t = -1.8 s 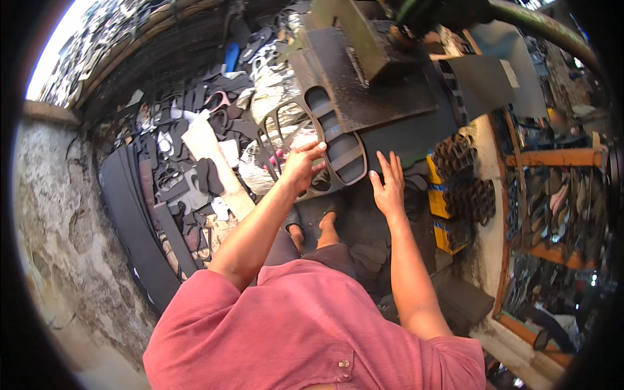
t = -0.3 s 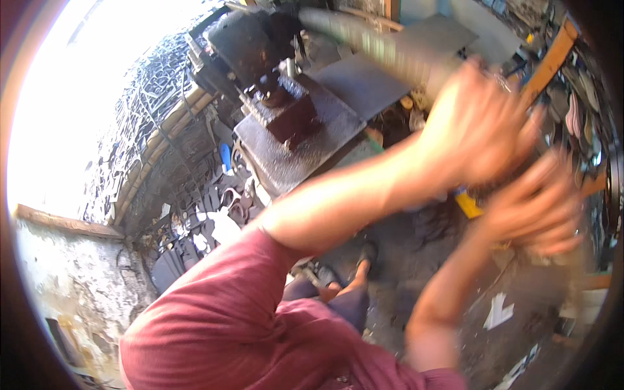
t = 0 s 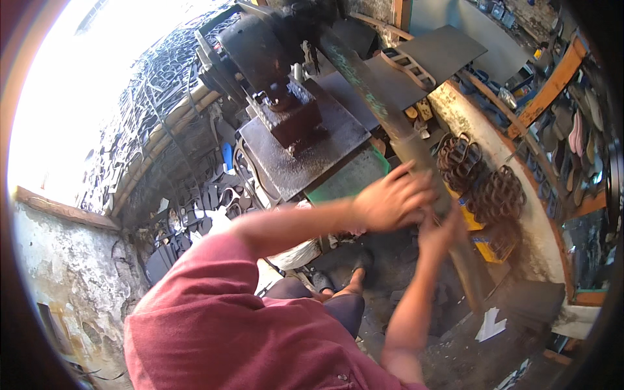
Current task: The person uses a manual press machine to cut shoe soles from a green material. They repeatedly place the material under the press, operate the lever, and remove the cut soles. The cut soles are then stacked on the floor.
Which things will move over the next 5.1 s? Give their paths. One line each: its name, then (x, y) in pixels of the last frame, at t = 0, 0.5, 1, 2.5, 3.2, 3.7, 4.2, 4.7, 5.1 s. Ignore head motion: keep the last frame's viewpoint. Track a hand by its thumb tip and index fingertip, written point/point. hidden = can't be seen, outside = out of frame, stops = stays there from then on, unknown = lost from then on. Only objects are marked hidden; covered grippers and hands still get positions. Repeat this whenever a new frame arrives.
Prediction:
sole-shaped metal cutting die: hidden hidden (236, 200) (334, 208) (376, 94) stops
sole-shaped metal cutting die: (408, 68) (408, 68) (408, 68) (408, 68) (408, 68) (274, 200) (283, 204) (296, 200) hidden
long dark rubber sheet: (375, 88) (375, 88) (375, 88) (375, 88) (362, 167) (348, 179) (340, 184) (353, 169) (370, 100)
long green metal press lever: (390, 117) (382, 59) outside outside outside outside outside outside hidden
left hand: (418, 220)/(432, 195) (290, 226)/(283, 218) (245, 196)/(231, 196) (341, 197)/(312, 177) (297, 220)/(284, 220) (277, 208)/(281, 204) (270, 206)/(270, 198) (276, 190)/(277, 185) (250, 194)/(259, 192)

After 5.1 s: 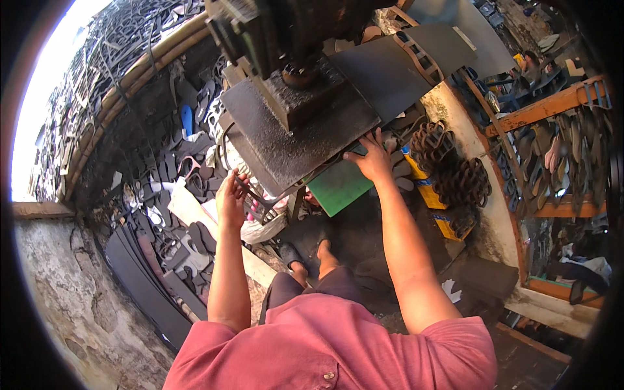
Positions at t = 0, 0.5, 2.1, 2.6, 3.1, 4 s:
sole-shaped metal cutting die: (419, 57) (419, 57) (419, 57) (419, 57) (387, 77) (261, 200)
sole-shaped metal cutting die: hidden hidden (251, 194) (379, 130) (380, 87) (380, 87)
long dark rubber sheet: (375, 83) (349, 169) (349, 169) (349, 169) (355, 153) (373, 92)
left hand: (229, 174)/(237, 170) outside (251, 186)/(235, 180) (305, 194)/(260, 171) (264, 187)/(266, 184) (269, 210)/(273, 203)
right hand: (344, 158)/(354, 135) (465, 58)/(479, 46) unknown

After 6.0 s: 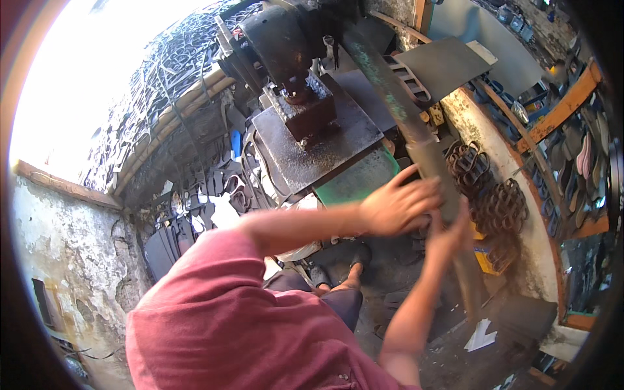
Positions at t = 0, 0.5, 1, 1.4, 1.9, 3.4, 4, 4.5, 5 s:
sole-shaped metal cutting die: hidden hidden (269, 190) (351, 155) (380, 115) (426, 96) stops
sole-shaped metal cutting die: (409, 82) (409, 82) (409, 82) (409, 82) (409, 82) (300, 196) (342, 185) hidden hidden
long dark rubber sheet: (366, 97) (366, 97) (366, 97) (366, 97) (363, 171) (347, 184) (379, 152) (388, 92) (351, 181)
long green metal press lever: (405, 117) (390, 62) outside stops
left hand: (420, 218)/(434, 194) (296, 218)/(293, 207) (267, 189)/(247, 185) (336, 192)/(297, 163) (321, 221)/(308, 212) (283, 197)/(280, 189) (273, 187)/(266, 185) (235, 133)/(232, 127) (547, 84)/(547, 66)

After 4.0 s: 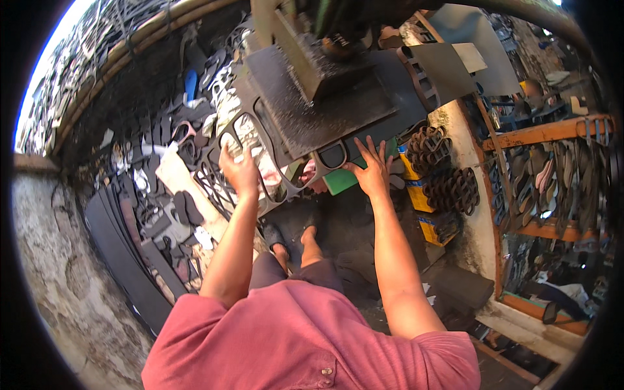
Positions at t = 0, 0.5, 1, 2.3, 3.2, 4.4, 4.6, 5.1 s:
sole-shaped metal cutting die: (418, 78) (418, 78) (418, 78) (418, 78) hidden (421, 85) (422, 91) (281, 168)
sole-shaped metal cutting die: (330, 152) hidden hidden (270, 158) (349, 205) (417, 91) stops
long dark rubber sheet: (380, 129) (402, 75) (353, 154) (353, 154) (353, 154) (362, 146) (357, 150) (365, 151)
left hand: (253, 145)/(242, 142) (244, 80)/(235, 71) (556, 148)/(560, 136) (275, 145)/(236, 151) (346, 231)/(333, 189) (267, 160)/(257, 153) (267, 153)/(264, 147) (272, 174)/(275, 171)
right hand: (345, 167)/(359, 141) (355, 140)/(366, 126) (559, 146)/(570, 153) (419, 121)/(417, 92) (343, 192)/(349, 183) (415, 103)/(433, 95) (389, 120)/(405, 102) (291, 216)/(303, 179)

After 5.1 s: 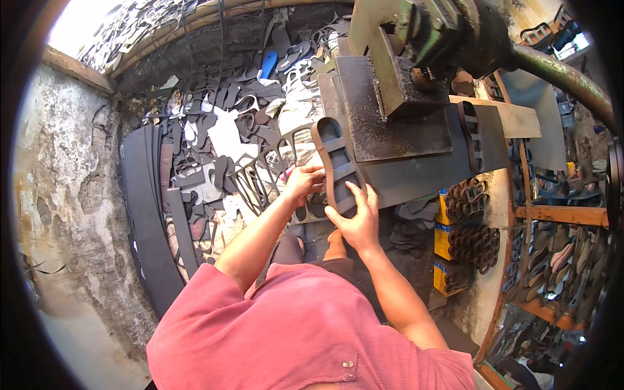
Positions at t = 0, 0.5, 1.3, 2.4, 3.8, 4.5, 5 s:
sole-shaped metal cutting die: (337, 166) (344, 161) (365, 158) hidden (314, 144) (397, 251) (388, 242)
long dark rubber sheet: (414, 175) (411, 180) (432, 168) (421, 168) stops
dark cut rubber sole: hidden hidden hidden hidden hidden (394, 241) (364, 303)
left hand: (324, 170)/(328, 168) (330, 170)/(332, 169) (320, 143)/(319, 141) unknown
right hand: (332, 211)/(354, 182) (331, 198)/(350, 175) (392, 189)/(405, 172) unknown

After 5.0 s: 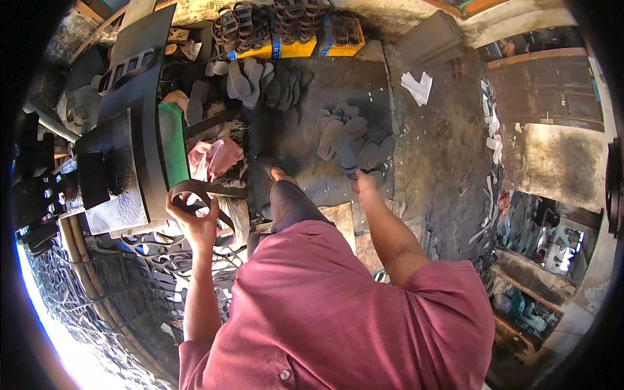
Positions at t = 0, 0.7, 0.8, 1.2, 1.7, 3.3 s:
sole-shaped metal cutting die: (207, 193) (108, 102) (118, 116) stops
sole-shaped metal cutting die: (104, 59) (104, 59) (108, 83) (92, 122) (154, 239) (180, 190)
long dark rubber sheet: (144, 127) (144, 127) (146, 157) (166, 182) (162, 163) (165, 129)
left hand: (210, 200)/(172, 188) (193, 220)/(188, 227) (196, 221)/(191, 227) (214, 227)/(210, 233) (171, 233)/(170, 227) (184, 253)/(184, 248)
right hand: (348, 170)/(349, 175) (131, 106)/(130, 88) (126, 90)/(130, 81) (142, 116)/(143, 101) (190, 226)/(180, 216) (187, 166)/(167, 136)

